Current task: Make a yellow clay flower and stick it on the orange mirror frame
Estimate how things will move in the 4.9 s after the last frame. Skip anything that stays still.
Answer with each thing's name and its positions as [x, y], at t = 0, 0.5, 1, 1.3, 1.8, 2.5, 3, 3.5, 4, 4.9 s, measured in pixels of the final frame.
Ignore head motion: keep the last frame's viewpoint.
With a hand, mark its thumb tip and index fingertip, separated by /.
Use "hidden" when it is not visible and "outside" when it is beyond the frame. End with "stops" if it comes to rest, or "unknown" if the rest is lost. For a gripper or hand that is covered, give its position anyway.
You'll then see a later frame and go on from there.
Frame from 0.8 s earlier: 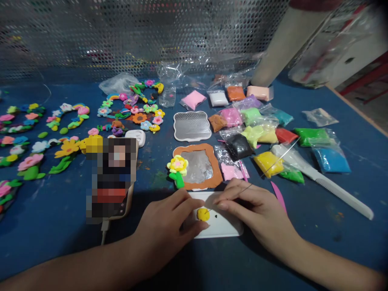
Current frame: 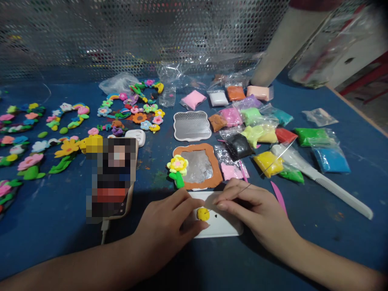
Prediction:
long thin metal needle: [252, 182] [252, 182] [252, 181] [252, 181] [252, 181] [253, 181] [280, 188] [278, 178] [276, 177] [274, 174]
tiny black clay ball: [216, 216] [216, 216] [216, 216] [216, 216] [216, 216] [216, 216] [216, 216] hidden hidden [223, 221]
left hand: [204, 222]/[202, 206] [204, 221]/[202, 207] [204, 221]/[203, 207] [204, 222]/[202, 207] [204, 221]/[202, 207] [206, 221]/[204, 206] [210, 238]/[215, 225] [216, 238]/[218, 219] [215, 238]/[218, 221] [216, 249]/[225, 229]
right hand: [216, 203]/[212, 209] [216, 203]/[213, 209] [216, 202]/[213, 208] [216, 202]/[212, 208] [217, 201]/[213, 207] [219, 201]/[215, 209] [238, 206]/[234, 220] [238, 200]/[237, 215] [238, 199]/[238, 215] [240, 195]/[239, 211]

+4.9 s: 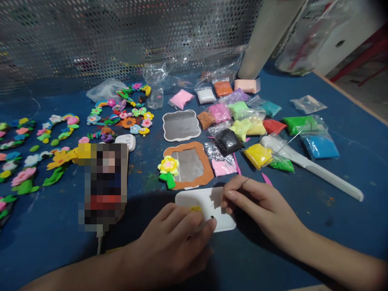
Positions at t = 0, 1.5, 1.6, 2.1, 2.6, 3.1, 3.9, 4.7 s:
long thin metal needle: [257, 167] [257, 168] [257, 168] [257, 167] [257, 167] [256, 167] [247, 171] [246, 170]
left hand: [207, 246]/[215, 225] [207, 234]/[215, 221] [209, 234]/[214, 219] [206, 231]/[211, 215] [203, 237]/[214, 221] [204, 237]/[215, 227] [202, 243]/[210, 231] [201, 250]/[201, 243]
right hand: [226, 191]/[226, 206] [224, 193]/[226, 207] [225, 192]/[227, 209] [225, 192]/[228, 208] [224, 192]/[227, 208] [224, 192]/[228, 210] [223, 202]/[234, 221] [222, 203]/[232, 219]

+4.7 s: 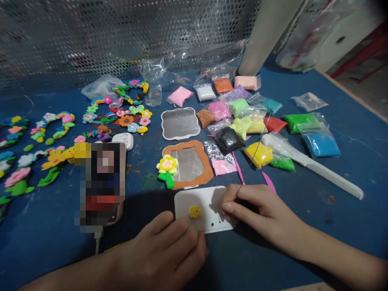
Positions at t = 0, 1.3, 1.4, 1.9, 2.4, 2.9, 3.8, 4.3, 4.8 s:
long thin metal needle: [247, 170] [242, 170] [243, 170] [242, 169] [242, 169] [241, 169] [243, 169] [254, 165] [253, 166]
left hand: [201, 251]/[201, 243] [191, 224]/[178, 235] stops
right hand: [222, 203]/[232, 220] [203, 202]/[204, 215] [203, 202]/[204, 215] [203, 202]/[204, 217] [203, 201]/[204, 215] [203, 202]/[204, 216] [203, 202]/[204, 215] [207, 201]/[207, 215] [207, 202]/[208, 217]

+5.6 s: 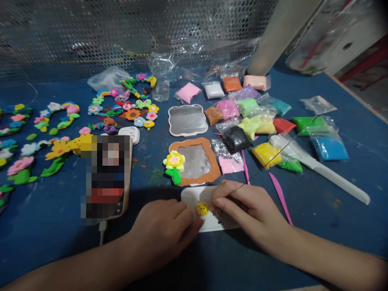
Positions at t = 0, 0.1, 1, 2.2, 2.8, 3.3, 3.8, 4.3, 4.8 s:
long thin metal needle: [265, 166] [265, 166] [267, 167] [268, 163] [266, 162] [263, 162] [255, 166] stops
left hand: [199, 219]/[186, 230] [198, 219]/[187, 230] [206, 250]/[217, 232] [203, 244]/[219, 230] [202, 240]/[222, 231] [203, 248]/[220, 229] [208, 248]/[217, 221] stops
right hand: [216, 200]/[215, 213] [215, 199]/[215, 213] [231, 203]/[235, 221] [231, 198]/[236, 216] [230, 199]/[234, 214] [230, 200]/[236, 216] [228, 208]/[238, 227] [228, 207]/[237, 225] [227, 202]/[235, 221]

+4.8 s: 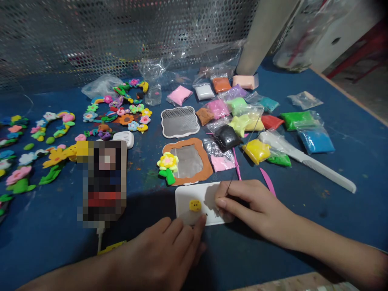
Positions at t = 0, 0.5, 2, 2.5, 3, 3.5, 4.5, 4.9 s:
long thin metal needle: [239, 161] [239, 161] [230, 157] [230, 158] [236, 159] [222, 215] [225, 206] [248, 224]
left hand: [201, 245]/[207, 218] [201, 246]/[209, 221] [201, 246]/[207, 220] [200, 246]/[207, 220] [201, 246]/[207, 220] [199, 248]/[211, 223] [189, 273]/[202, 248] [187, 254]/[196, 238]
right hand: [216, 198]/[224, 216] [215, 199]/[224, 215] [203, 189]/[210, 207] [204, 189]/[210, 206] [206, 187]/[211, 205] [223, 229]/[209, 216] [212, 207]/[206, 200] [225, 201]/[204, 190]

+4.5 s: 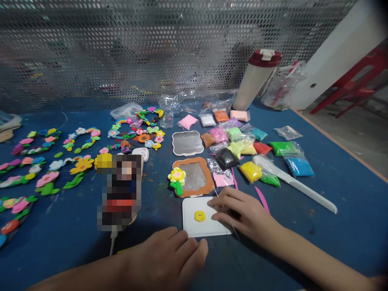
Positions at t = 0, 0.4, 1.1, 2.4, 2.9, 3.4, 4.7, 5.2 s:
small yellow clay piece: [199, 216] [199, 216] [200, 216] [175, 160] [175, 160] [176, 161] stops
long thin metal needle: [227, 215] [246, 232] [246, 232] hidden hidden hidden hidden hidden
left hand: [199, 264]/[209, 249] [198, 249]/[203, 240] [207, 226]/[199, 210] [178, 160]/[175, 159] [179, 161]/[175, 160] [179, 161]/[176, 161] [172, 147]/[167, 151] unknown
right hand: [216, 216]/[210, 210] [227, 211]/[209, 201] [233, 203]/[218, 199] [233, 202]/[217, 198] [232, 203]/[216, 199] [234, 202]/[217, 199] [241, 196]/[225, 190] [245, 189]/[223, 178]

